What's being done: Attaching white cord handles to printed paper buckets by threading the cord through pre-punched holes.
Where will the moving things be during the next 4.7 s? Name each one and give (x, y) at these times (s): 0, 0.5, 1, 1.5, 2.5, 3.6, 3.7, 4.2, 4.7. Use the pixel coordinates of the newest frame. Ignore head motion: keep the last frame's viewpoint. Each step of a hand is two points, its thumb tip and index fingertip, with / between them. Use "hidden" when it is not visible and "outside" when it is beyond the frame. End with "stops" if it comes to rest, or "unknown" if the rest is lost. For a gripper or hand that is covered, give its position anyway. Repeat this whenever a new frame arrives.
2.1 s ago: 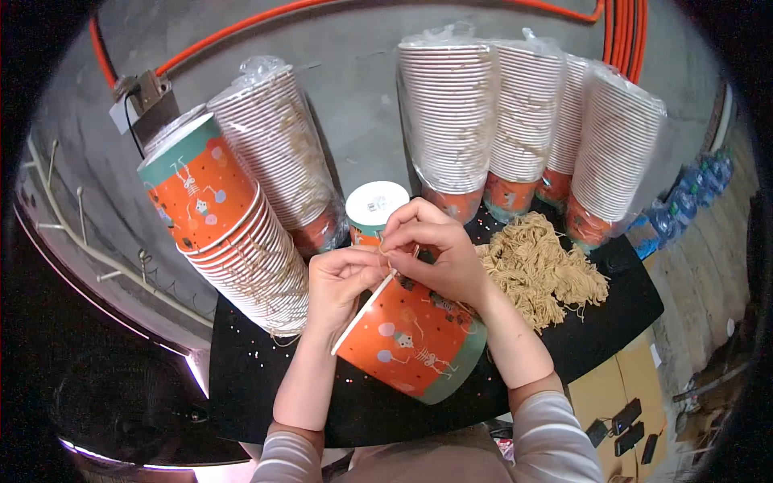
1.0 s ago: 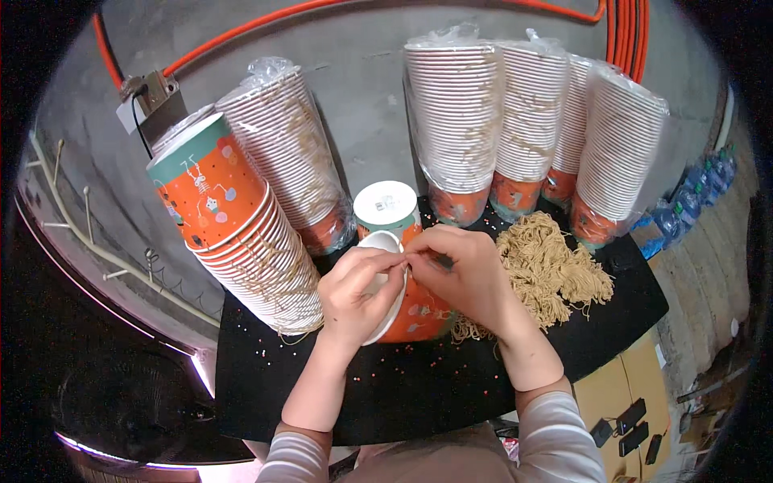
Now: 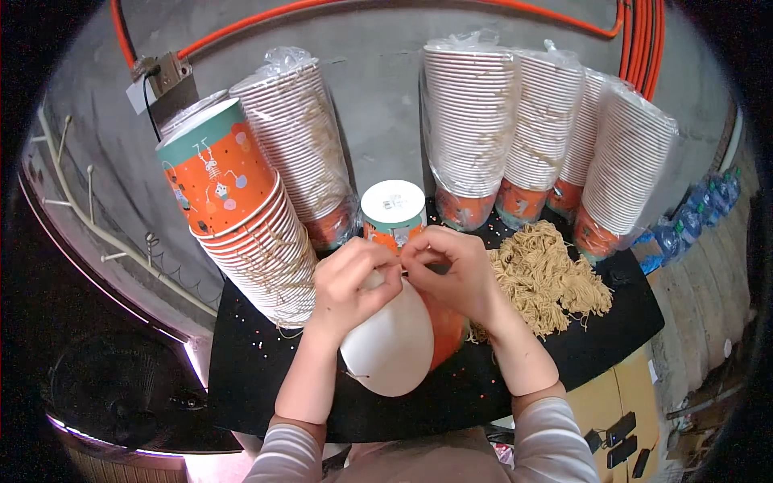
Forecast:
orange printed paper bucket with cord handle: (399, 334) (388, 334) (402, 326) (404, 323) (392, 318) stops
left hand: (392, 268)/(391, 261) (380, 275)/(383, 279) (382, 256)/(387, 261) (386, 259)/(397, 260) (386, 258)/(394, 258) (387, 263)/(386, 260) (387, 263)/(385, 260) (380, 258)/(385, 260) (380, 262)/(382, 261)
right hand: (407, 264)/(409, 257) (393, 282)/(396, 277) (396, 264)/(398, 259) (399, 265)/(400, 262) (400, 258)/(404, 255) (395, 267)/(397, 256) (395, 267)/(396, 256) (389, 261)/(393, 252) (397, 259)/(395, 253)

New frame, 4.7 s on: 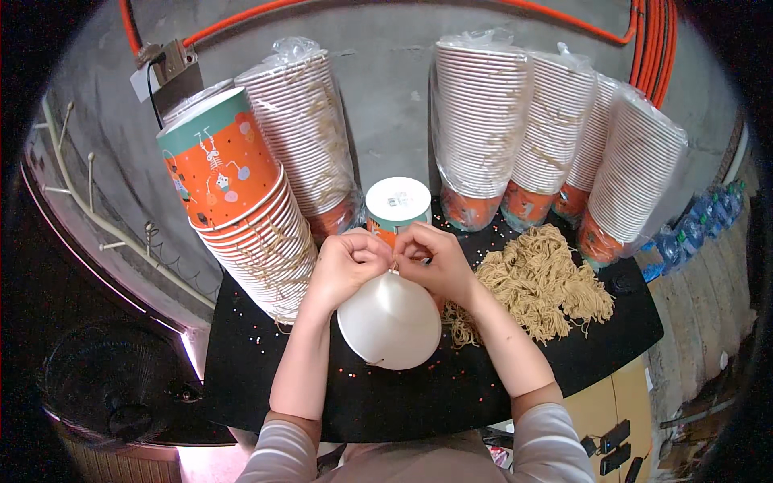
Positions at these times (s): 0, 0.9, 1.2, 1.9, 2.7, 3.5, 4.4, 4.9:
orange printed paper bucket with cord handle: (390, 319) (388, 319) (388, 319) (391, 318) (395, 316) (381, 309) (366, 306) (376, 288)
left hand: (383, 261)/(386, 260) (381, 258)/(387, 256) (378, 258)/(387, 256) (376, 250)/(379, 255) (380, 254)/(378, 259) (370, 247)/(371, 236) (339, 237)/(329, 231) (458, 379)/(470, 377)
right hand: (401, 258)/(399, 252) (397, 265)/(396, 258) (394, 269)/(396, 261) (392, 270)/(394, 261) (397, 267)/(397, 263) (388, 266)/(388, 252) (402, 265)/(422, 244) (396, 231)/(379, 245)

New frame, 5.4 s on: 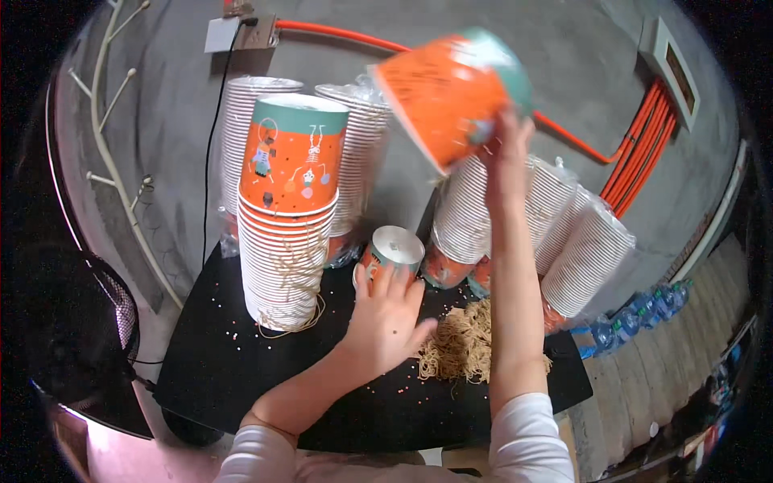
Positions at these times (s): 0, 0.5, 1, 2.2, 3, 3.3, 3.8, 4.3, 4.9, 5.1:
orange printed paper bucket with cord handle: (453, 99) (309, 112) (296, 149) stops
orange printed paper bucket: (391, 256) (391, 256) (391, 256) (449, 254) (556, 270) (512, 296) (462, 303) (462, 352) (434, 331) (433, 333)
short stack of orange paper buckets: hidden (377, 303) (377, 303) (405, 261) (403, 261) (387, 266) (413, 252) stops
left hand: (432, 326)/(419, 283) (419, 402)/(425, 356) (418, 401)/(422, 355) (404, 268)/(406, 263) (375, 281)/(381, 280) (371, 282)/(372, 281) (453, 324)/(421, 248) (409, 329)/(439, 285) (394, 296)/(420, 267) (392, 298)/(419, 268)
right hand: (501, 108)/(509, 103) (305, 82)/(379, 73) (341, 124)/(383, 108) (479, 246)/(507, 219) (574, 292)/(542, 267) (529, 312)/(496, 290) (512, 318)/(484, 295) (488, 277)/(462, 277) (457, 276)/(444, 271) (455, 275)/(442, 270)

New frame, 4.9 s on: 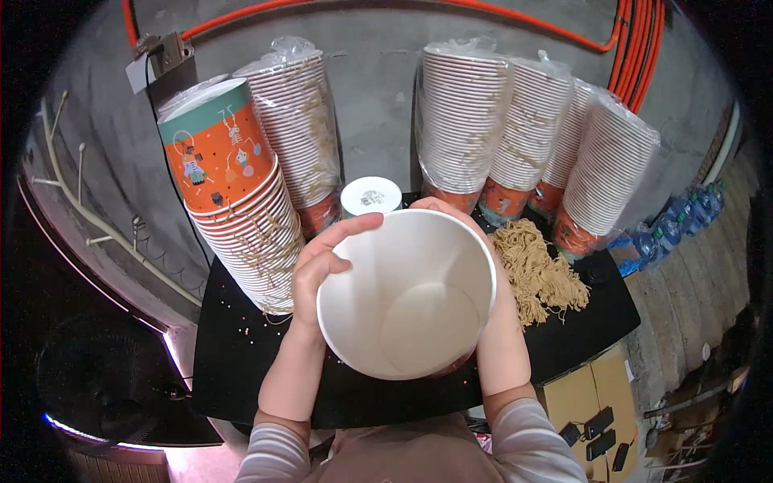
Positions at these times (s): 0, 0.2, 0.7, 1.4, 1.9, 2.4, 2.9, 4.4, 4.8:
orange printed paper bucket: (407, 293) (407, 296) (402, 291) (376, 319) (370, 292) stops
tan cord strand: hidden hidden hidden hidden hidden hidden hidden (460, 250) (410, 252)
left hand: (343, 265)/(377, 220) (342, 268)/(375, 221) (339, 262)/(372, 220) (348, 282)/(376, 260) (363, 255)/(380, 241) (385, 264)/(382, 245) (378, 260)/(374, 253) (388, 289)/(392, 267) (410, 274)/(407, 237)
right hand: (423, 219)/(409, 216) (422, 218)/(407, 216) (418, 214)/(398, 209) (382, 242)/(371, 241) (392, 229)/(386, 230) (402, 225)/(402, 225) (384, 236)/(384, 237) (466, 248)/(466, 245) (424, 250)/(411, 227)

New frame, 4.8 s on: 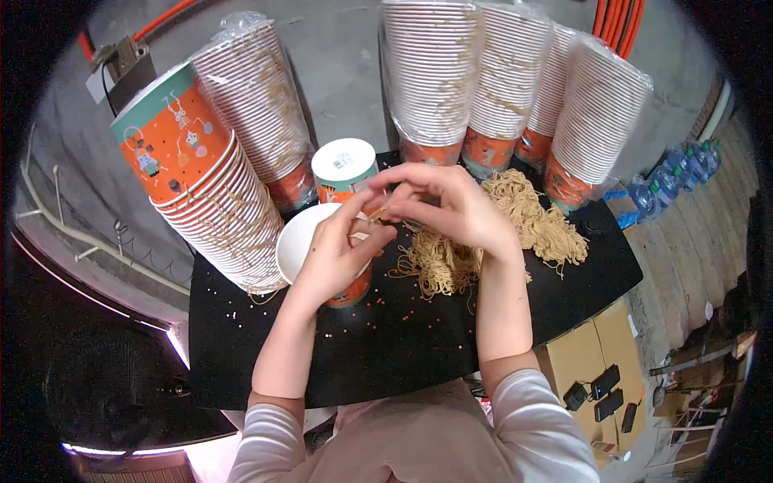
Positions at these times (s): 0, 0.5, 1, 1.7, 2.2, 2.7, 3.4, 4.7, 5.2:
orange printed paper bucket: (324, 256) (324, 256) (324, 256) (324, 256) (324, 256) (318, 254) (345, 185) (354, 225) (355, 232)
tan cord strand: (382, 211) (389, 194) (388, 215) (357, 246) (365, 244) (457, 178) (372, 182) (353, 195) (353, 196)
left hand: (386, 235)/(379, 196) (351, 214)/(359, 211) (190, 194)/(202, 183) (326, 217)/(331, 220) (337, 212)/(344, 217) (369, 253)/(359, 246) (340, 231)/(339, 173) (336, 202)/(345, 188) (342, 201)/(351, 194)
right hand: (394, 207)/(378, 183) (430, 171)/(417, 165) (541, 146)/(536, 140) (347, 223)/(347, 213) (372, 209)/(372, 199) (453, 159)/(457, 148) (381, 188)/(389, 185) (362, 196)/(365, 186) (363, 197)/(365, 187)

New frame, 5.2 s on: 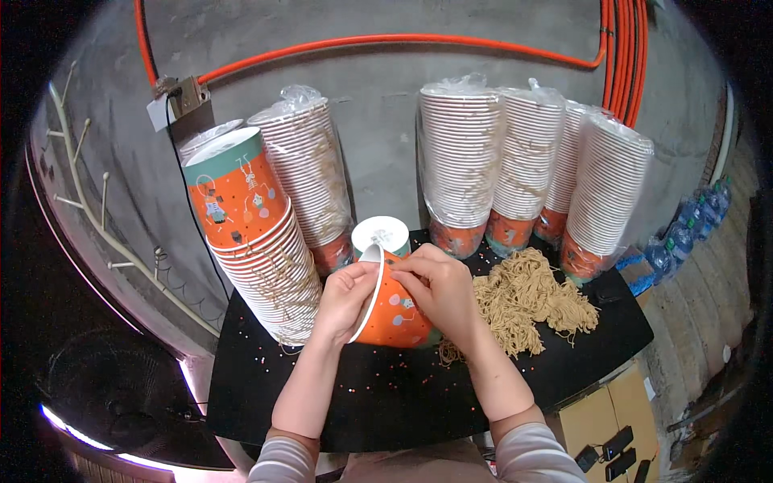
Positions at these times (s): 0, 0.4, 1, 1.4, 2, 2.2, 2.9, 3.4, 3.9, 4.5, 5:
orange printed paper bucket: (391, 301) (398, 311) (395, 310) (384, 294) (404, 345) (394, 347) (387, 337) (400, 342) (400, 340) (387, 327) (395, 326)
tan cord strand: (389, 270) (380, 269) (379, 276) (385, 272) (397, 291) (399, 294) (396, 290) (400, 286) (395, 283) (392, 271) (393, 275)
left hand: (379, 274)/(387, 269) (365, 264)/(373, 270) (375, 275)/(372, 272) (388, 288)/(385, 266) (396, 303)/(400, 294) (395, 304)/(400, 294) (392, 287)/(392, 284) (397, 300)/(397, 298) (379, 287)/(383, 280) (385, 280)/(386, 274) (388, 283)/(392, 280)
right hand: (399, 273)/(400, 264) (392, 278)/(390, 263) (380, 282)/(385, 274) (388, 276)/(390, 274) (399, 290)/(401, 282) (400, 290)/(403, 283) (410, 290)/(404, 279) (406, 285)/(399, 274) (413, 284)/(417, 273) (415, 280)/(400, 263) (402, 276)/(401, 265)

